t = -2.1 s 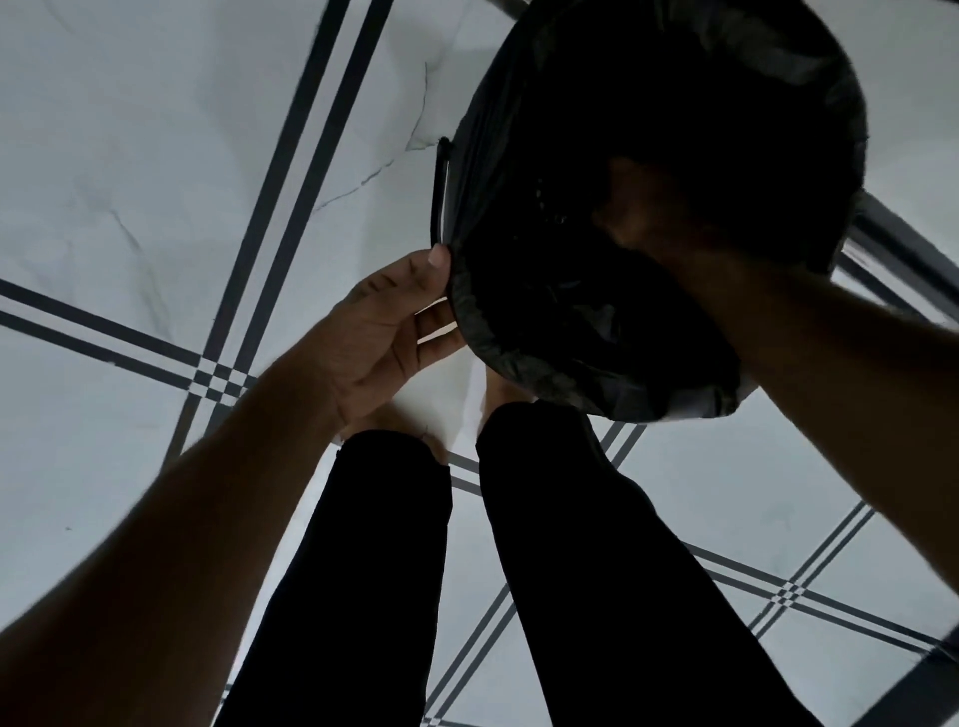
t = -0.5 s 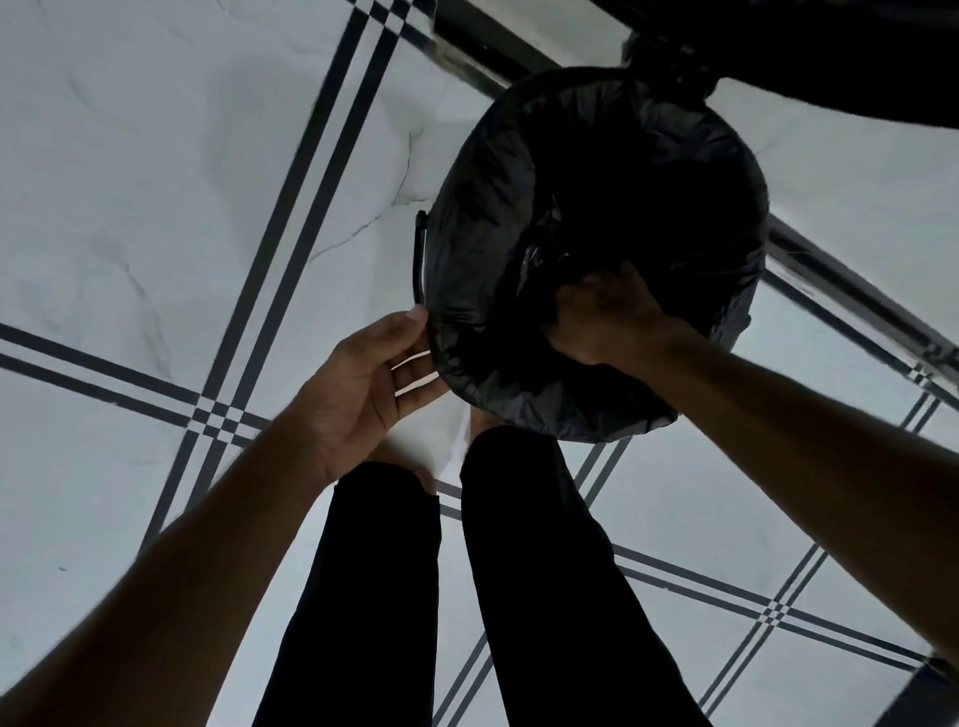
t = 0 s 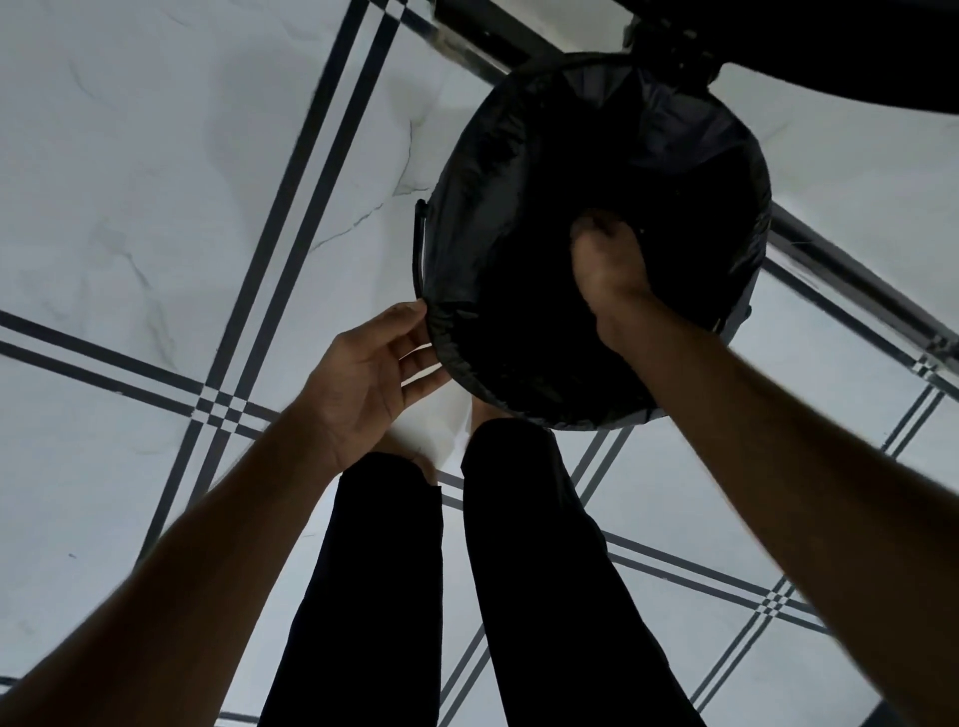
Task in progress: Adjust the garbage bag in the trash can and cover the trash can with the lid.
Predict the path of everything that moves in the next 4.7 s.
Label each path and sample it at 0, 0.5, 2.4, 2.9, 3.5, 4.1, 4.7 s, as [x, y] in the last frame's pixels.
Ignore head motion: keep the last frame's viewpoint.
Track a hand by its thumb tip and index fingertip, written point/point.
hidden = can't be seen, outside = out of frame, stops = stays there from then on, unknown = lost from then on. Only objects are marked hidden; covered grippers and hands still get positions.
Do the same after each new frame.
left hand: [420, 308]/[435, 309] [385, 280]/[431, 303] [385, 279]/[434, 299] [382, 289]/[433, 305] [397, 298]/[441, 315] stops
right hand: [572, 223]/[569, 221] [511, 158]/[493, 176] unknown

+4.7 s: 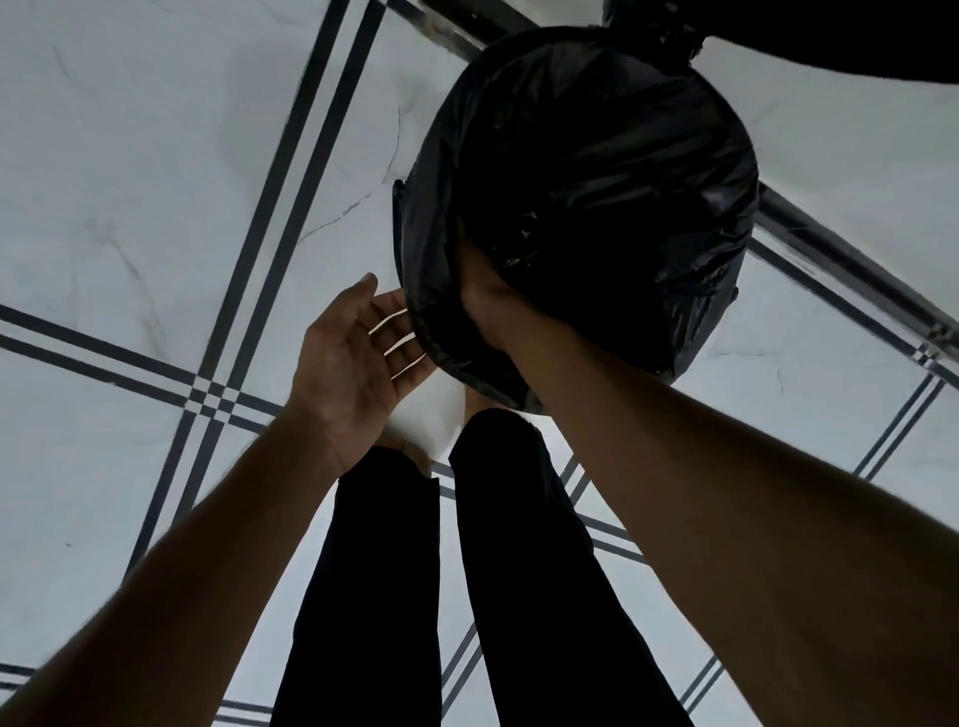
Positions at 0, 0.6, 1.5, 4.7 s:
black garbage bag: [578, 214] [571, 222] [577, 217] [557, 228]
left hand: [380, 280]/[421, 298] [382, 274]/[423, 292] [384, 295]/[451, 317] [397, 94]/[412, 155]
right hand: [444, 214]/[438, 241] [548, 202]/[563, 191] [690, 361]/[652, 351] [784, 175]/[723, 196]

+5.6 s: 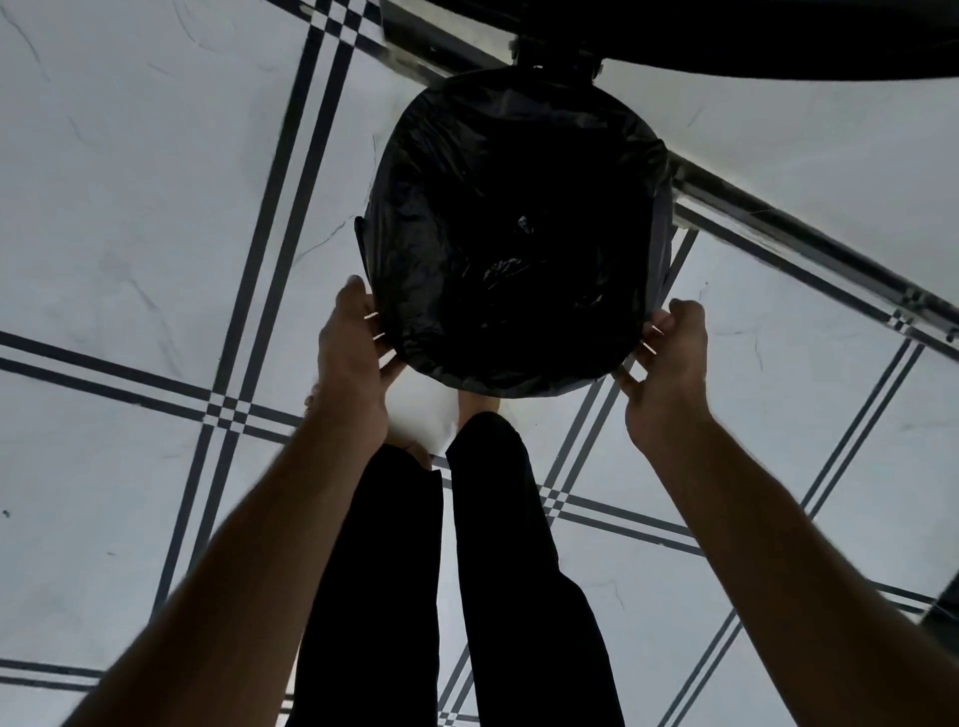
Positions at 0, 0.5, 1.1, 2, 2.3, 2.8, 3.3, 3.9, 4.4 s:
black trash can lid: [704, 33] [704, 33] [704, 33] [704, 33] [704, 33] [704, 33] outside [588, 205] [532, 236]
left hand: [360, 280]/[394, 290] [346, 281]/[396, 296] [352, 307]/[412, 322] [354, 330]/[428, 331] [349, 339]/[421, 335] [353, 325]/[406, 347] outside [382, 264]/[349, 230] [395, 305]/[377, 302]
right hand: [667, 312]/[634, 309] [669, 296]/[632, 302] [644, 333]/[593, 333] [620, 359]/[550, 354] [623, 370]/[556, 353] [644, 361]/[608, 357] outside/[915, 71] [728, 324]/[778, 280] [631, 356]/[658, 322]

